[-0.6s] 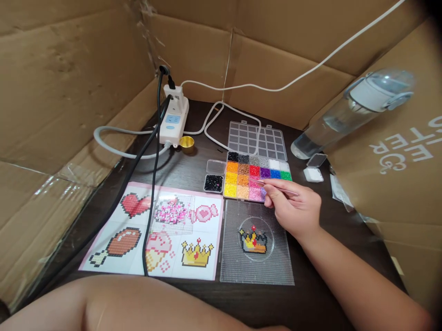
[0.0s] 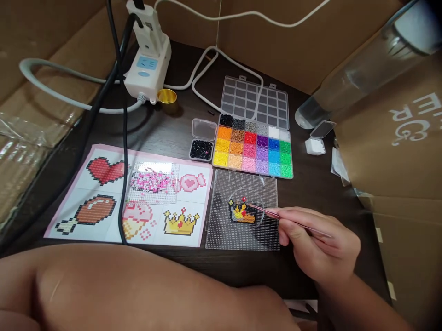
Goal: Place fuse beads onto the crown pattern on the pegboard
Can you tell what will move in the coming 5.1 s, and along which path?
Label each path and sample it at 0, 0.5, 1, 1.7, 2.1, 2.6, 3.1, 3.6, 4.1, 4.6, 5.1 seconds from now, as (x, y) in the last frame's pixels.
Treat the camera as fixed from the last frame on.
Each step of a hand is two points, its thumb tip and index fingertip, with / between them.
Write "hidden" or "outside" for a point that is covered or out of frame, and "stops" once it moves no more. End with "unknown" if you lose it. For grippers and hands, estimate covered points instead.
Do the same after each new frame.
pink tweezers: (290, 219) (284, 220) (283, 221) (282, 218) (283, 218) (281, 217) (286, 199) (329, 190) (309, 193) (321, 188) (320, 195)
right hand: (282, 223)/(276, 214) (277, 222)/(267, 215) (276, 220)/(266, 214) (275, 220)/(265, 212) (275, 218)/(265, 211) (274, 218)/(265, 210) (298, 196)/(293, 195) (337, 190)/(334, 190) (328, 193)/(319, 188) (339, 191)/(333, 187) (340, 196)/(333, 191)

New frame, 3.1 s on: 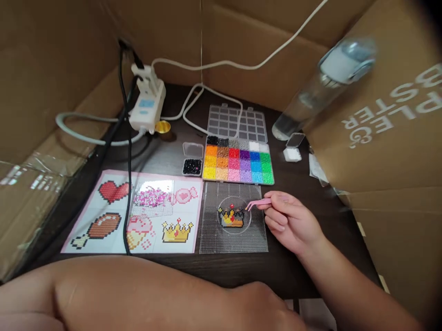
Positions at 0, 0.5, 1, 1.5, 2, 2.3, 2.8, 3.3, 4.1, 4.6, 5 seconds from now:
pink tweezers: (262, 201) (291, 191) (276, 194) (284, 189) (283, 195) (283, 195) (282, 196) (292, 193) (264, 219) stops
right hand: (271, 198)/(268, 198) (297, 190)/(296, 190) (289, 193)/(284, 190) (297, 191)/(294, 188) (297, 194)/(293, 191) (295, 194)/(292, 191) (295, 195)/(291, 192) (303, 195)/(300, 191) (260, 219)/(250, 215) stops

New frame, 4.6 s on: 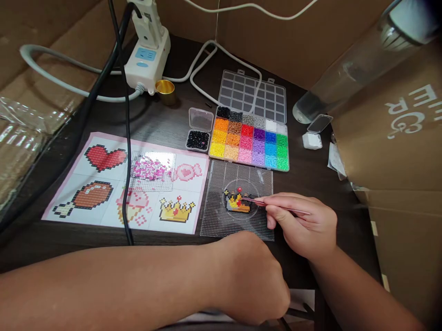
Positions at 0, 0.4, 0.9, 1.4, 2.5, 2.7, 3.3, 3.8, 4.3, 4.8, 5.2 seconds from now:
pink tweezers: (275, 206) (274, 206) (277, 203) (314, 161) (262, 146) (262, 142) (263, 144) (259, 143) stops
left hand: (276, 302)/(265, 292) (275, 303)/(264, 292) (275, 304)/(262, 293) (250, 286)/(241, 282) (278, 309)/(258, 297) (279, 309)/(258, 295) (254, 293)/(252, 294) (250, 285)/(249, 286) (250, 288)/(246, 288) stops
right hand: (270, 205)/(258, 200) (270, 207)/(258, 201) (273, 203)/(265, 197) (332, 156)/(319, 155) (252, 148)/(246, 142) (253, 146)/(246, 141) (251, 143)/(248, 140) (250, 141)/(249, 139) (248, 141)/(246, 140) stops

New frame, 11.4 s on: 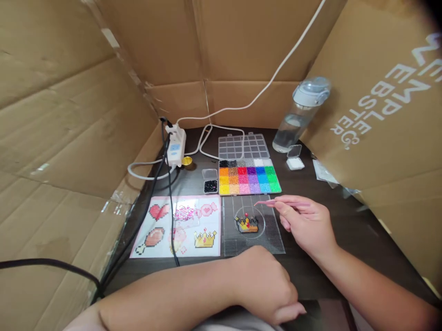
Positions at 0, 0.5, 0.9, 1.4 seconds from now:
pink tweezers: (280, 202) (277, 220) (271, 219) (272, 219)
left hand: (304, 318)/(278, 301) (301, 309)/(281, 299) stops
right hand: (275, 202)/(273, 201) (270, 219)/(263, 219) stops

